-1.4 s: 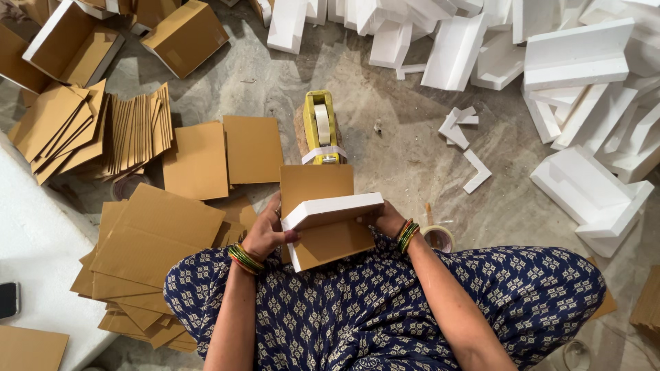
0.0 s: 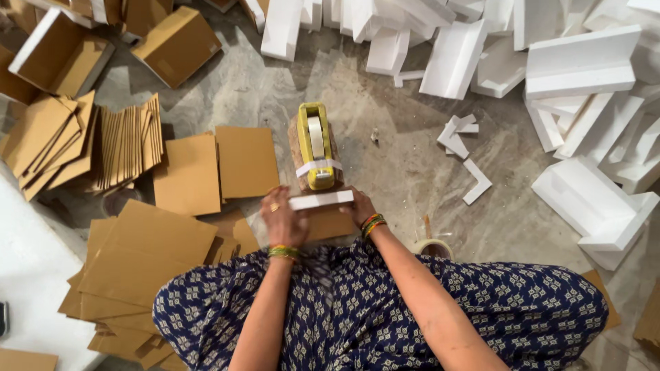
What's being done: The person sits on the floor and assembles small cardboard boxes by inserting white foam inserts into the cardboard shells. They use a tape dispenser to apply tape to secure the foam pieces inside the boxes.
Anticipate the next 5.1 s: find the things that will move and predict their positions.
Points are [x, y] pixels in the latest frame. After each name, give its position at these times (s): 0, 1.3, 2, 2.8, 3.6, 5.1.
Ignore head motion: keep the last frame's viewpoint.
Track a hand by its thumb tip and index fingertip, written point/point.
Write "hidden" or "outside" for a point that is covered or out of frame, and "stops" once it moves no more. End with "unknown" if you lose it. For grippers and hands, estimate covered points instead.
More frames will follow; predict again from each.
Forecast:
white foam corner piece with brown cardboard panels: [323, 214] [305, 226] [304, 228] [305, 224] [305, 220] [342, 214]
left hand: [304, 215]/[286, 189] [325, 222]/[311, 207] [326, 225]/[308, 205] [320, 224]/[309, 203] [333, 221]/[309, 198] [308, 213]/[306, 193]
right hand: [342, 208]/[342, 190] [335, 241]/[335, 232] [342, 230]/[350, 220] [331, 227]/[338, 225] [341, 221]/[351, 217] [362, 215]/[364, 199]

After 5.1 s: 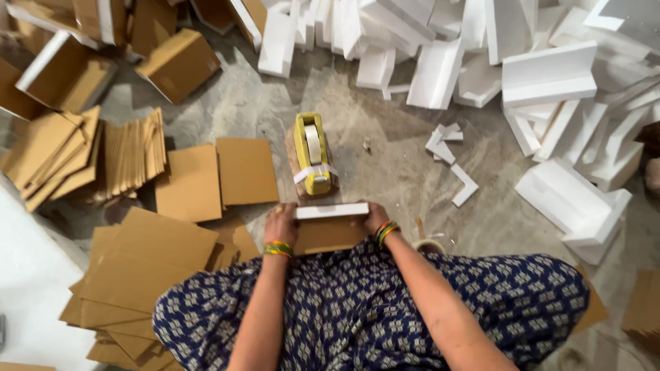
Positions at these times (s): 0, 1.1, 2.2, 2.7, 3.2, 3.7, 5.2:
white foam corner piece with brown cardboard panels: [331, 224] [335, 227] [343, 232] [344, 230] [344, 230] [347, 227] hidden
left hand: [299, 223]/[296, 204] [305, 227]/[306, 212] [302, 233]/[306, 213] [315, 235]/[307, 215] [315, 234]/[308, 216] [319, 231]/[312, 212] unknown
right hand: [351, 224]/[352, 209] [317, 168]/[321, 169] [314, 250]/[315, 243] [318, 241]/[318, 238] [321, 204]/[325, 200] [316, 190]/[316, 189] [325, 207]/[323, 204]

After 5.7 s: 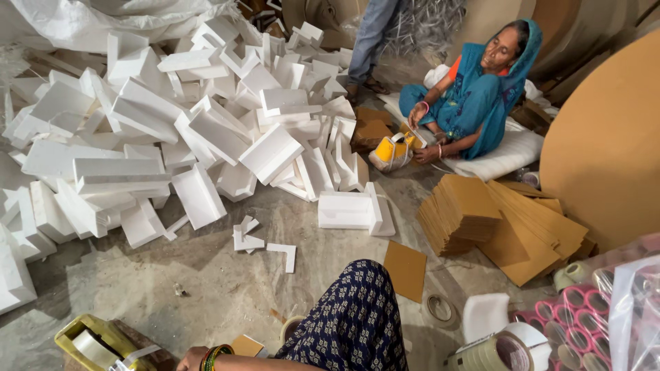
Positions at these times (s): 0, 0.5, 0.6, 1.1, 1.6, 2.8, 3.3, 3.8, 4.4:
white foam corner piece with brown cardboard panels: hidden [219, 353] [219, 356] outside outside outside outside outside outside
right hand: outside outside outside outside outside outside outside [171, 357]/[170, 353] outside

